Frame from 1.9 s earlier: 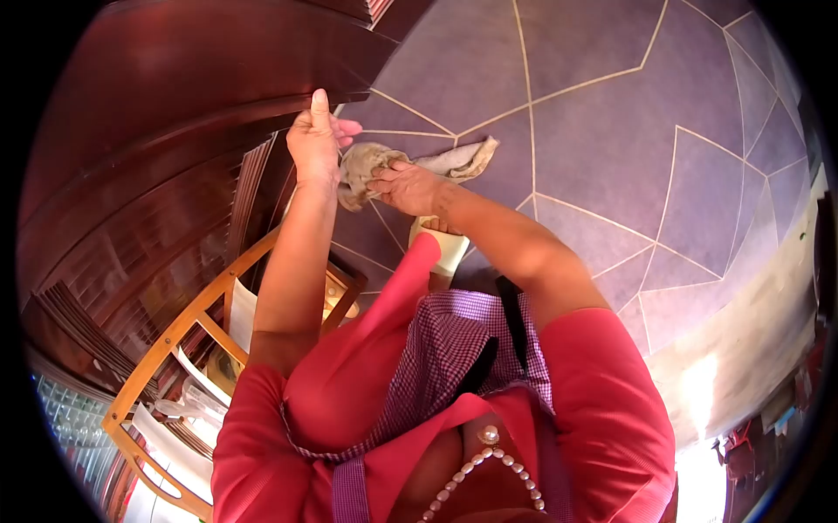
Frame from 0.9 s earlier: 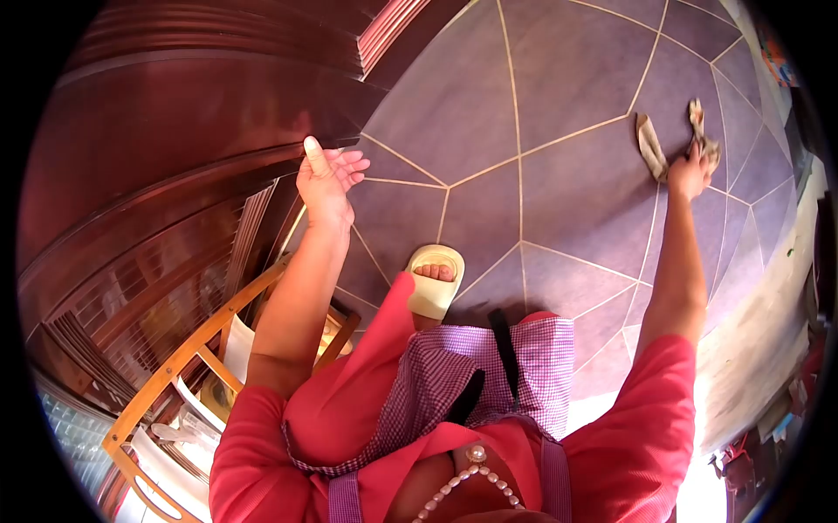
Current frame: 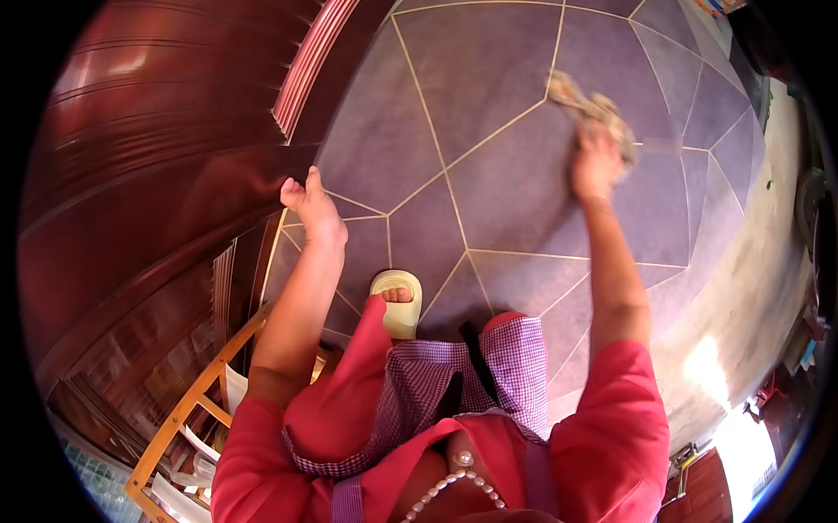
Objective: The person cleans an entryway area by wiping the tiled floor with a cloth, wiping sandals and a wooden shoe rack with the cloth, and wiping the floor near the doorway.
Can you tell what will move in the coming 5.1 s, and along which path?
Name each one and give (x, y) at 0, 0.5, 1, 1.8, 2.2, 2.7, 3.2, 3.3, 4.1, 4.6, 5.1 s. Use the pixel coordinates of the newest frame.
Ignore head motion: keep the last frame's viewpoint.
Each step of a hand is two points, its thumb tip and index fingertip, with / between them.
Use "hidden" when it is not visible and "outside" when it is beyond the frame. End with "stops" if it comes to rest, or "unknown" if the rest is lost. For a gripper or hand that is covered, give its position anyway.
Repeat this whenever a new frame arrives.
beige cleaning cloth: (596, 115) (653, 200) (544, 164) (527, 23) (641, 146) (455, 5) (687, 133) (677, 178) (599, 205) (560, 182) (668, 372)
left hand: (313, 166)/(294, 176) (424, 103)/(383, 83) (436, 86)/(403, 70) (437, 88)/(403, 70) (438, 87)/(403, 70) (437, 90)/(404, 72) (436, 87)/(403, 69) (436, 87)/(402, 70) (439, 90)/(407, 71) (543, 175)/(532, 124) unknown
right hand: (584, 151)/(579, 124) (671, 218)/(679, 197) (560, 184)/(582, 172) (548, 42)/(534, 19) (626, 154)/(633, 140) outside (681, 140)/(687, 121) (667, 188)/(678, 171) (558, 208)/(586, 207) (532, 207)/(547, 192) (668, 368)/(666, 367)

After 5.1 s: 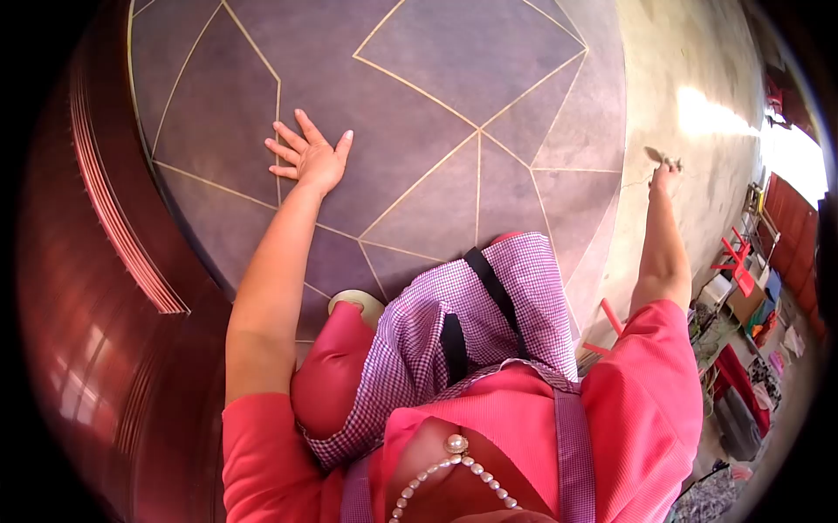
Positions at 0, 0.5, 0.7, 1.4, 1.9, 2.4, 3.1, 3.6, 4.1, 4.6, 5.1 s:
beige cleaning cloth: (663, 160) (519, 137) (638, 221) (595, 167) (582, 212) (601, 176) (553, 108) (518, 136) (613, 91) (508, 133) (559, 99)
right hand: (659, 156)/(657, 155) (526, 168)/(524, 161) (635, 217)/(640, 215) (583, 163)/(588, 162) (568, 235)/(573, 219) (620, 154)/(617, 151) (566, 131)/(565, 120) (523, 172)/(520, 159) (600, 107)/(602, 95) (485, 173)/(491, 151) (542, 120)/(545, 98)

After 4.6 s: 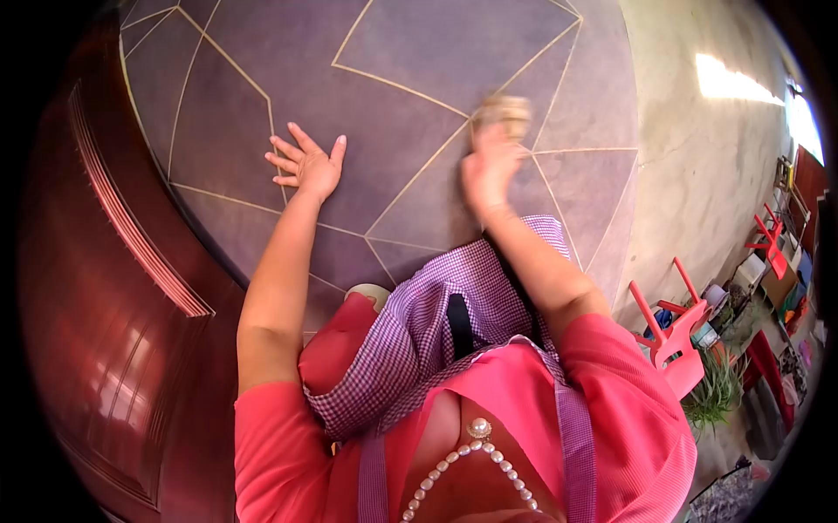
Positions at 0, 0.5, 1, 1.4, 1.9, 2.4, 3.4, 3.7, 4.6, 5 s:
beige cleaning cloth: (503, 118) (554, 76) (449, 105) (312, 61) (352, 196) (221, 177) (389, 79) (350, 114) outside (188, 76)
right hand: (482, 162)/(486, 139) (540, 100)/(540, 77) (444, 151)/(425, 122) (338, 112)/(309, 91) (379, 203)/(362, 198) (258, 180)/(239, 176) (360, 142)/(376, 87) (372, 188)/(345, 149) outside (221, 89)/(204, 80)

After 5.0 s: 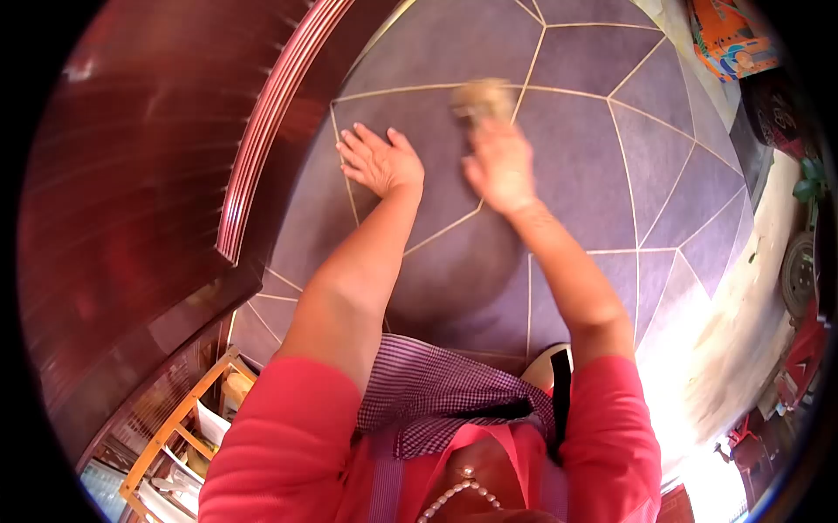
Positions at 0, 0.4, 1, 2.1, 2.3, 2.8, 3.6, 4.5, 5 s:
beige cleaning cloth: (482, 102) outside (650, 97) outside (626, 43) (687, 277) (689, 362) (705, 330) (709, 318)
left hand: (391, 132)/(354, 127) (390, 132)/(355, 123) (409, 84)/(376, 71) (444, 39)/(401, 43) (445, 38)/(401, 42) (452, 37)/(406, 41) (573, 177)/(516, 156) (637, 188)/(611, 153) (647, 190)/(609, 159)
right hand: (479, 156)/(484, 129) (472, 17)/(467, 5) (627, 113)/(642, 93) outside (632, 36)/(639, 22) (671, 278)/(685, 274) (687, 353)/(694, 350) (694, 337)/(705, 328) (704, 321)/(707, 314)

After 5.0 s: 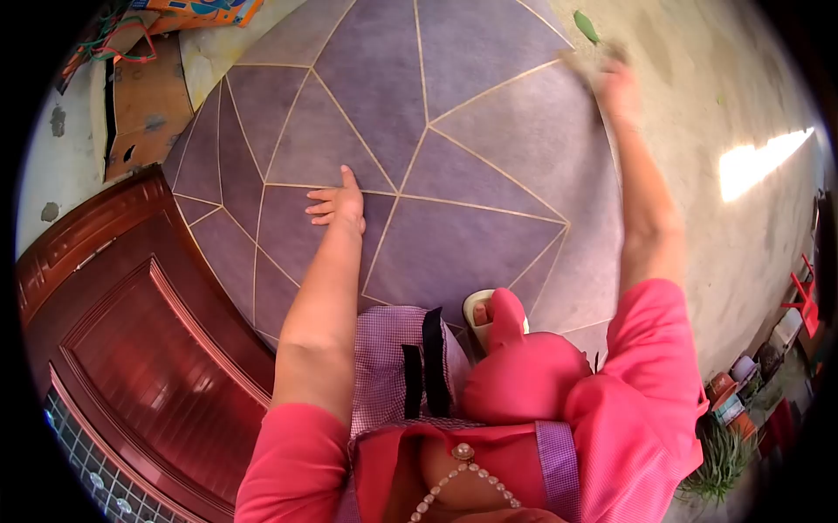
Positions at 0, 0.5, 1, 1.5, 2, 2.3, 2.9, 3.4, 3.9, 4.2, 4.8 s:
beige cleaning cloth: (605, 65) (431, 160) (593, 287) (579, 141) (591, 241) (585, 305) (353, 62) outside (521, 197) (516, 218) (517, 112)
left hand: (341, 165)/(309, 198) (346, 165)/(311, 198) (348, 166)/(309, 196) (350, 168)/(310, 194) (333, 173)/(291, 177) (306, 140)/(275, 158) (288, 126)/(270, 154) (292, 127)/(272, 155) (290, 126)/(269, 154) (296, 124)/(272, 151) (358, 279)/(322, 298)
right hand: (602, 77)/(599, 63) (435, 191)/(423, 176) (573, 308)/(575, 289) (560, 176)/(564, 150) (571, 269)/(579, 248) (562, 325)/(566, 306) (334, 84)/(324, 70) outside (508, 227)/(511, 202) (511, 255)/(512, 233) (475, 133)/(486, 104)

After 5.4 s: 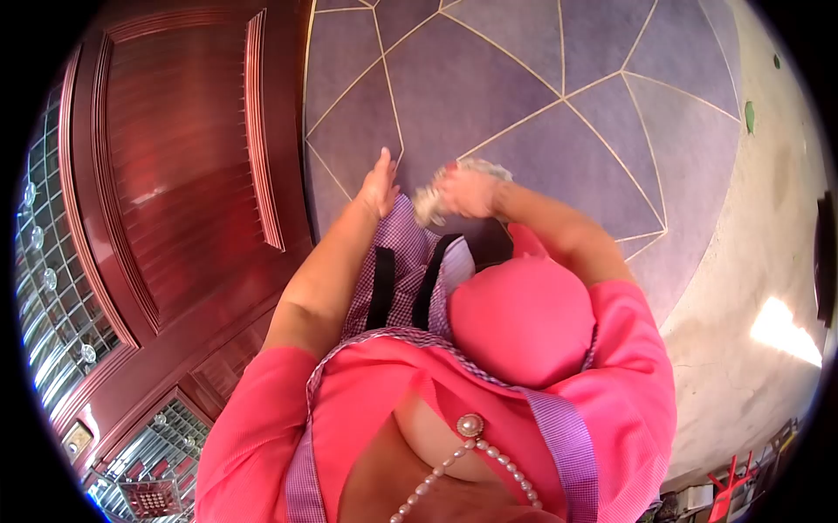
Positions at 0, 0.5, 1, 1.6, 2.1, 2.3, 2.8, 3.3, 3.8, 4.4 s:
beige cleaning cloth: (452, 186) (701, 166) (587, 307) (669, 67) (627, 139) (653, 56) (649, 59) (654, 56) outside hidden
left hand: (385, 144)/(391, 153) (484, 106)/(450, 101) (525, 135)/(473, 101) (511, 131)/(472, 99) (500, 134)/(470, 97) (474, 121)/(458, 104) (282, 133)/(289, 134) outside outside outside/(453, 2)
right hand: (453, 206)/(448, 197) (677, 174)/(691, 161) (576, 321)/(581, 311) (647, 83)/(657, 68) (617, 168)/(623, 149) (633, 76)/(644, 58) (625, 83)/(636, 58) (650, 96)/(648, 68) outside unknown

